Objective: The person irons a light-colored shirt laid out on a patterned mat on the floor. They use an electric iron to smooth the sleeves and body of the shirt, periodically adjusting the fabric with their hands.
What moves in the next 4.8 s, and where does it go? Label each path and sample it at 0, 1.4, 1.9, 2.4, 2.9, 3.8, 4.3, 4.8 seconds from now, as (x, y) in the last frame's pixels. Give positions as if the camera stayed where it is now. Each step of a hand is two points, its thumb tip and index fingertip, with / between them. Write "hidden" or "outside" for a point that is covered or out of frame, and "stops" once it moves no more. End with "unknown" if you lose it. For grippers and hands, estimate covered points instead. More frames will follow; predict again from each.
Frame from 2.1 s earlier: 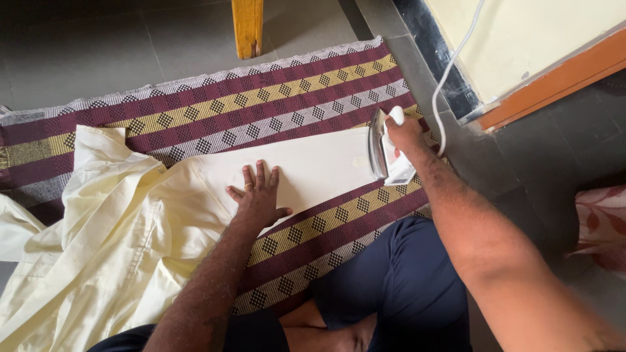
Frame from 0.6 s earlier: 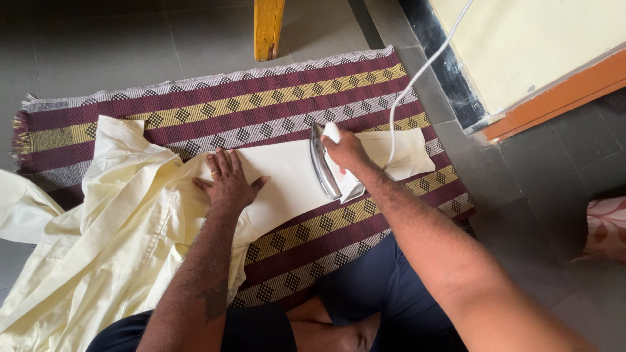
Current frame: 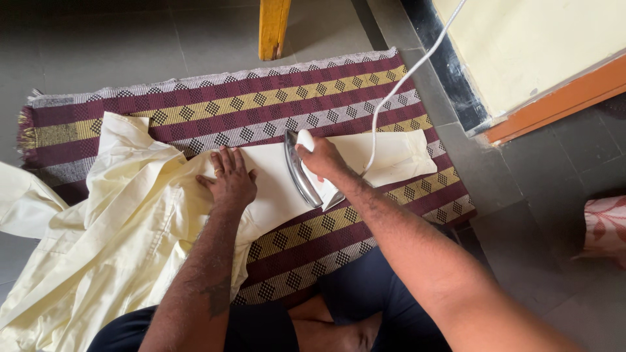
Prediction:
white electric iron: (309, 171) (396, 156) (409, 151) (416, 137) (418, 129) (415, 140) stops
left hand: (256, 170)/(235, 148) (307, 192)/(286, 158) (326, 191)/(315, 161) (380, 154)/(365, 131) (381, 155)/(361, 129) stops
right hand: (298, 147)/(307, 151) (396, 129)/(402, 135) (426, 118)/(420, 131) (428, 103)/(426, 115) (411, 125)/(419, 117) (417, 149)/(426, 136) stops

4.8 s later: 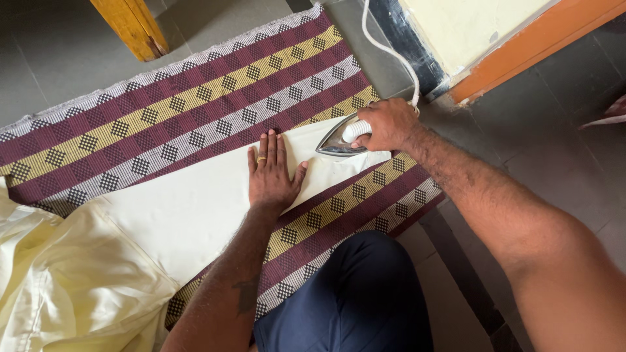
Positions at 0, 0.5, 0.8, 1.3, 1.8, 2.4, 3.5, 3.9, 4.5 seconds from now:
white electric iron: (352, 136) (351, 129) (351, 122) (346, 111) (335, 117) (239, 160) (30, 242) (133, 205) (300, 172)
left hand: (306, 163)/(278, 135) (306, 163)/(278, 135) (306, 163)/(278, 135) (306, 162)/(278, 135) (305, 163)/(277, 134) (129, 207)/(83, 191) (84, 226)/(41, 210) (182, 206)/(147, 180) (200, 213)/(165, 182)
right hand: (355, 148)/(366, 127) (349, 137)/(364, 117) (346, 129)/(360, 104) (340, 116)/(359, 96) (338, 125)/(346, 103) (264, 154)/(271, 129) (117, 201)/(130, 177) (176, 168)/(195, 152) (304, 139)/(323, 134)

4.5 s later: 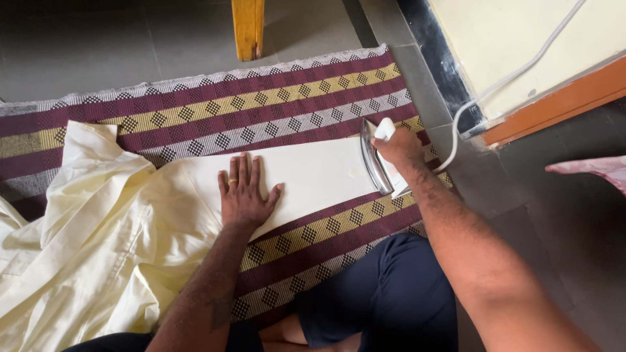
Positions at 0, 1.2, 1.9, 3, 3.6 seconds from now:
white electric iron: (383, 158) (325, 86) (396, 78) (355, 104) (355, 104)
left hand: (280, 185)/(255, 155) (278, 187)/(254, 157) (281, 187)/(257, 156) (58, 162)/(54, 153) (76, 164)/(75, 156)
right hand: (373, 142)/(387, 141) (337, 93)/(334, 86) (401, 81)/(405, 79) (186, 208)/(187, 207) (188, 202)/(187, 198)

